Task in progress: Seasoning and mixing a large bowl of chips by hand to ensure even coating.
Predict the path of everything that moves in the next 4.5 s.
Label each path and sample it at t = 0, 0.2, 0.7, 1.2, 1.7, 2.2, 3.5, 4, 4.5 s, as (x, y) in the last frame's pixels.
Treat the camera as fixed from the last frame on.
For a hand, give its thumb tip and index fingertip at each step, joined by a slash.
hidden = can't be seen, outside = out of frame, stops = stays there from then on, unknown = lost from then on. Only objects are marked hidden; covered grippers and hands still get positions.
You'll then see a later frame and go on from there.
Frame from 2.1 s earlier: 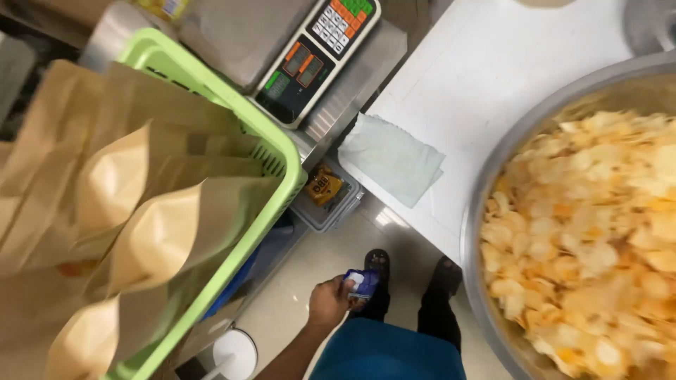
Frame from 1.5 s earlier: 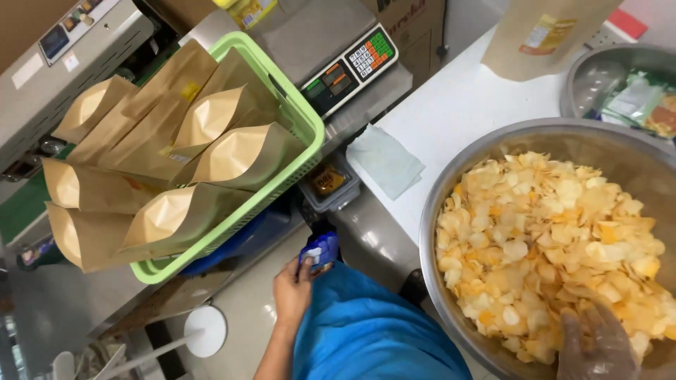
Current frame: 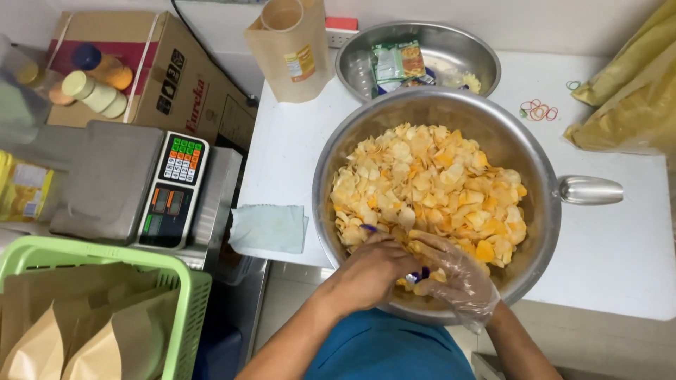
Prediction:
blue cheese seasoning packet: (414, 274) (396, 292) (397, 245) (444, 236) (465, 234) (481, 302) (455, 256) (456, 246) (458, 237)
left hand: (407, 278)/(420, 281) (405, 287)/(411, 289) (391, 261)/(384, 209) (422, 209)/(432, 217) (437, 246)/(447, 244) (485, 278)/(490, 276) (457, 237)/(450, 239) (456, 237)/(451, 240) (452, 227)/(447, 229)
right hand: (417, 286)/(414, 243) (420, 260)/(416, 219) (439, 229)/(445, 236) (488, 229)/(487, 228) (512, 202)/(507, 197) (464, 218)/(456, 194) (462, 237)/(467, 241) (473, 221)/(474, 242) (465, 216)/(457, 220)

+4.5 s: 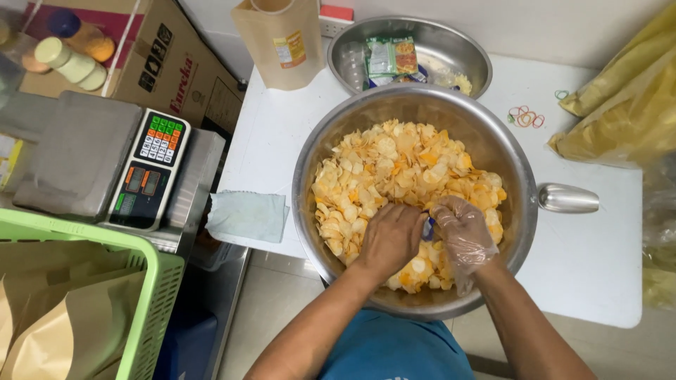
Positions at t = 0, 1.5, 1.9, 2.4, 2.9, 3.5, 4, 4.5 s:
blue cheese seasoning packet: (428, 228) hidden (444, 228) (457, 239) (431, 230) (391, 191) (387, 191) (429, 200)
left hand: (423, 217)/(418, 219) (429, 214)/(423, 229) (448, 223)/(442, 213) (447, 225)/(444, 224) (421, 222)/(422, 222) (385, 182)/(384, 184) (378, 208)/(377, 188) (447, 215)/(414, 192)
right hand: (437, 208)/(429, 211) (432, 202)/(432, 210) (450, 208)/(460, 217) (505, 184)/(507, 179) (498, 106)/(494, 102) (401, 198)/(408, 192) (443, 195)/(438, 204) (444, 192)/(431, 189)

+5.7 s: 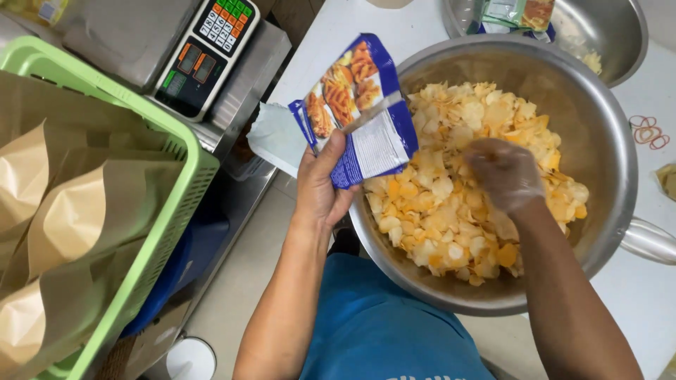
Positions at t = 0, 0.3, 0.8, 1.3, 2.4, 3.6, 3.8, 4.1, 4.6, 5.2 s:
blue cheese seasoning packet: (354, 114) (360, 84) (341, 90) (429, 115) (329, 115) (323, 115) (341, 121) (352, 131) (365, 135) (387, 132)
left hand: (343, 127)/(343, 135) (362, 112)/(356, 83) (343, 111)/(341, 80) (435, 141)/(427, 109) (322, 131)/(326, 109) (318, 117)/(322, 111) (336, 127)/(340, 115) (345, 134)/(348, 128) (359, 137)/(364, 131) (390, 139)/(385, 124)
right hand: (473, 158)/(472, 147) (477, 176)/(471, 172) (414, 158)/(425, 131) (473, 144)/(447, 140) (554, 114)/(544, 116) (458, 134)/(461, 134) (510, 148)/(503, 162) (541, 165)/(548, 167) (513, 167)/(517, 167) (523, 151)/(522, 150)

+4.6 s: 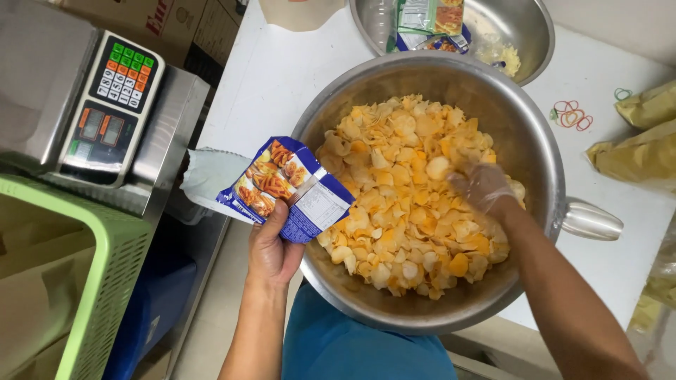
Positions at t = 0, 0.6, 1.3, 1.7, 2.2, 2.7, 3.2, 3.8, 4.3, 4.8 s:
blue cheese seasoning packet: (287, 190) (310, 182) (357, 160) (315, 147) (283, 176) (314, 179) (353, 178) (348, 175) (294, 204) (289, 221)
left hand: (280, 196)/(286, 185) (313, 192)/(307, 173) (383, 176)/(358, 158) (322, 153)/(305, 144) (283, 191)/(275, 166) (313, 193)/(307, 176) (310, 175)/(346, 194) (331, 200)/(332, 159) (268, 208)/(300, 190) (264, 223)/(291, 211)
right hand: (455, 177)/(459, 175) (456, 166)/(456, 164) (401, 159)/(390, 153) (423, 147)/(418, 139) (514, 130)/(506, 127) (427, 194)/(424, 182) (402, 198)/(432, 228) (484, 184)/(470, 193) (475, 213)/(493, 204) (485, 181)/(449, 197)

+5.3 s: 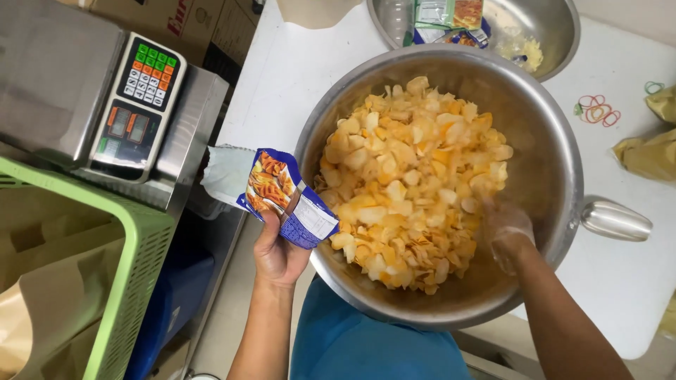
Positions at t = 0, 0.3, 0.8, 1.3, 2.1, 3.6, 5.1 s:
blue cheese seasoning packet: (287, 198) (293, 209) (268, 215) (272, 221) (393, 218) (277, 180) (263, 194)
left hand: (263, 206)/(290, 187) (277, 218)/(294, 200) (254, 228)/(273, 207) (260, 230)/(276, 211) (399, 233)/(372, 203) (294, 197)/(262, 175) (288, 205)/(255, 187)
right hand: (475, 205)/(483, 205) (443, 242)/(449, 229) (392, 196)/(392, 181) (400, 265)/(397, 254) (425, 191)/(411, 187) (409, 133)/(399, 130) (392, 201)/(379, 193)

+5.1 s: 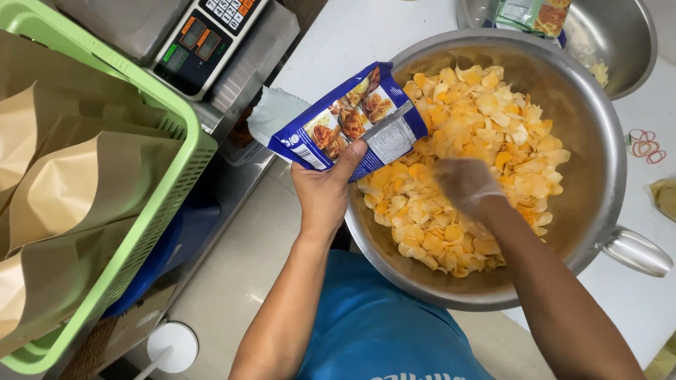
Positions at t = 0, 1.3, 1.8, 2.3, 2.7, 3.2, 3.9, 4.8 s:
blue cheese seasoning packet: (351, 125) (369, 137) (457, 151) (479, 175) (429, 149) (394, 140) (356, 123) (357, 135)
pile of potato chips: (463, 169) (463, 169) (463, 169) (463, 169) (463, 169) (463, 169) (455, 166) (441, 175)
left hand: (373, 140)/(343, 116) (380, 151)/(357, 124) (464, 173)/(447, 142) (480, 195)/(457, 166) (448, 171)/(419, 143) (409, 157)/(377, 130) (364, 149)/(340, 118) (370, 145)/(348, 123)
right hand: (443, 179)/(430, 170) (549, 149)/(557, 149) (486, 160)/(482, 165) (497, 177)/(485, 168) (495, 174)/(492, 185) (514, 159)/(506, 153) (546, 191)/(551, 204) (495, 215)/(494, 220)

